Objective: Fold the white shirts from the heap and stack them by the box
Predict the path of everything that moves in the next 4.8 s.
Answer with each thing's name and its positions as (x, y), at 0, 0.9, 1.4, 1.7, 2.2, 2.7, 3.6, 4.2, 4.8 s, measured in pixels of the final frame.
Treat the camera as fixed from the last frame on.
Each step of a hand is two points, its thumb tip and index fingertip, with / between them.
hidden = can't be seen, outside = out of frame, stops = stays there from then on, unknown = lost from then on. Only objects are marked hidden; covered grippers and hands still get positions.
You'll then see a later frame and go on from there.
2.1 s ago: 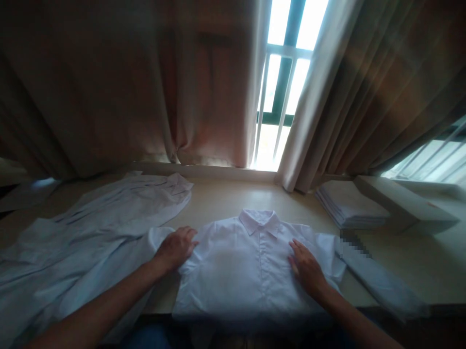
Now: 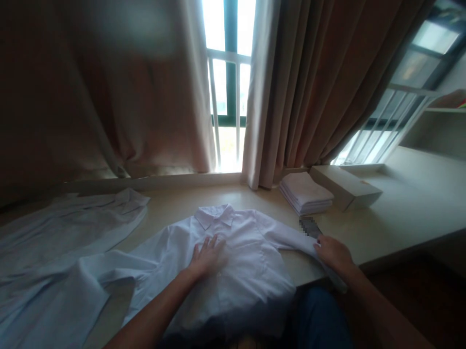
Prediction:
left hand: (225, 257)/(224, 241) (259, 258)/(256, 242) (260, 258)/(255, 241) (259, 258)/(255, 241) (259, 258)/(256, 241) (281, 251)/(275, 236) (252, 225)/(248, 220) (224, 225)/(223, 224) unknown
right hand: (318, 246)/(319, 246) (352, 276)/(347, 277) unknown

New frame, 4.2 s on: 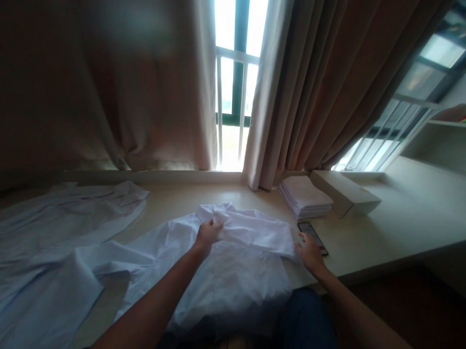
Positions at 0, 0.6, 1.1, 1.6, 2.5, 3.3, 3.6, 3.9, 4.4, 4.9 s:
white long-sleeved collared shirt: (217, 269) (210, 270) (212, 272) (213, 273) (217, 266) (219, 250) stops
right hand: (297, 242)/(298, 233) (267, 255)/(272, 235) (280, 257)/(278, 247) (281, 256)/(280, 252) (280, 250)/(279, 244) (282, 249)/(281, 246) (286, 247)/(283, 246) (286, 247)/(281, 247) (284, 248)/(282, 246) (287, 247)/(283, 241)

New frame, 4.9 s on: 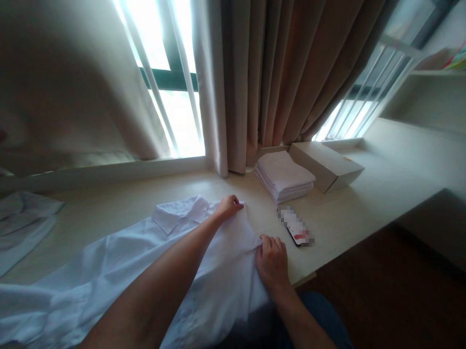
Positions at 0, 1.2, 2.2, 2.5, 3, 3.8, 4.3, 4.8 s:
white long-sleeved collared shirt: (166, 271) (188, 277) (179, 281) (179, 277) (178, 276) (178, 273) (181, 282) (174, 289)
left hand: (241, 205)/(237, 206) (211, 214)/(213, 204) (243, 223)/(245, 210) (242, 219)/(245, 207) (243, 220)/(242, 204) (243, 217)/(246, 204) (237, 220)/(236, 201) (134, 296)/(122, 269)
right hand: (263, 247)/(259, 241) (235, 214)/(238, 203) (262, 248)/(263, 237) (265, 250)/(259, 249) (247, 257)/(246, 241) (246, 250)/(249, 233) (247, 241)/(251, 225) (220, 267)/(233, 239)

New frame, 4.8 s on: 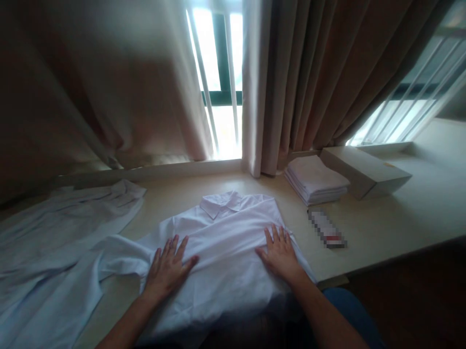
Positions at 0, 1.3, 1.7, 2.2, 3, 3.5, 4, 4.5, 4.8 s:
white long-sleeved collared shirt: (222, 259) (225, 262) (224, 260) (220, 268) (214, 271) (216, 264) (210, 268) (219, 265) (218, 266)
left hand: (195, 258)/(187, 238) (184, 255)/(180, 241) (185, 253)/(181, 239) (124, 267)/(119, 253) (136, 278)/(142, 262) (135, 288)/(133, 270) (134, 288)/(130, 270) (138, 286)/(133, 269) (138, 286)/(133, 269)
right hand: (257, 249)/(267, 229) (258, 247)/(264, 229) (258, 246)/(264, 228) (258, 246)/(264, 229) (206, 249)/(207, 241) (167, 240)/(172, 238) (173, 218)/(178, 210) (179, 247)/(178, 242) (166, 255)/(168, 253)

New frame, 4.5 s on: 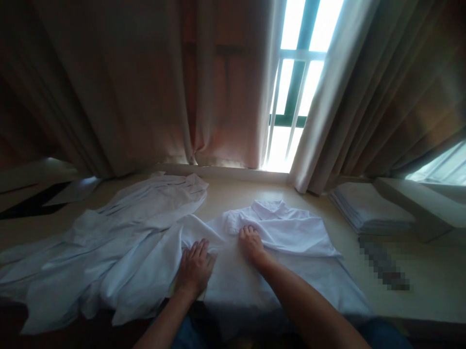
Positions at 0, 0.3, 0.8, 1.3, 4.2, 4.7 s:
white long-sleeved collared shirt: (275, 261) (275, 261) (275, 261) (275, 263) (277, 270) (283, 281)
left hand: (215, 256)/(210, 242) (215, 256)/(210, 242) (215, 255)/(209, 243) (210, 253)/(202, 246) unknown
right hand: (244, 235)/(241, 232) (237, 238)/(235, 238) (224, 237)/(227, 222) (224, 237)/(228, 222) (218, 261)/(218, 244) (218, 264)/(217, 248)

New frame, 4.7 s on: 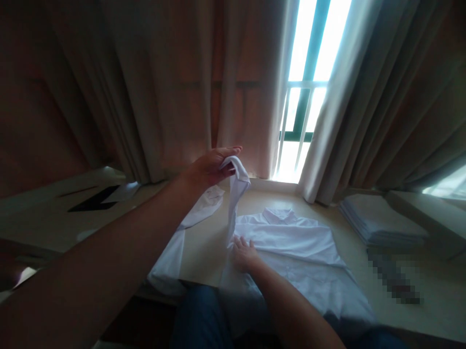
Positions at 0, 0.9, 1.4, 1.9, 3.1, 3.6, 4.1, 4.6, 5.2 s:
white long-sleeved collared shirt: (284, 269) (285, 264) (285, 265) (286, 264) (282, 260) (282, 258) (283, 257) (285, 257) (281, 255)
left hand: (239, 152)/(243, 151) (315, 260)/(313, 253) (249, 264)/(238, 254) (251, 241)/(247, 236) (257, 237)/(252, 223) (258, 239)/(251, 224) (257, 239)/(248, 223) (256, 232)/(248, 221) (257, 227)/(247, 215)
right hand: (231, 256)/(231, 244) (321, 229)/(316, 235) (328, 242)/(328, 242) (333, 241)/(332, 236) (315, 246)/(321, 235) (314, 246)/(319, 236) (257, 220)/(261, 213) unknown

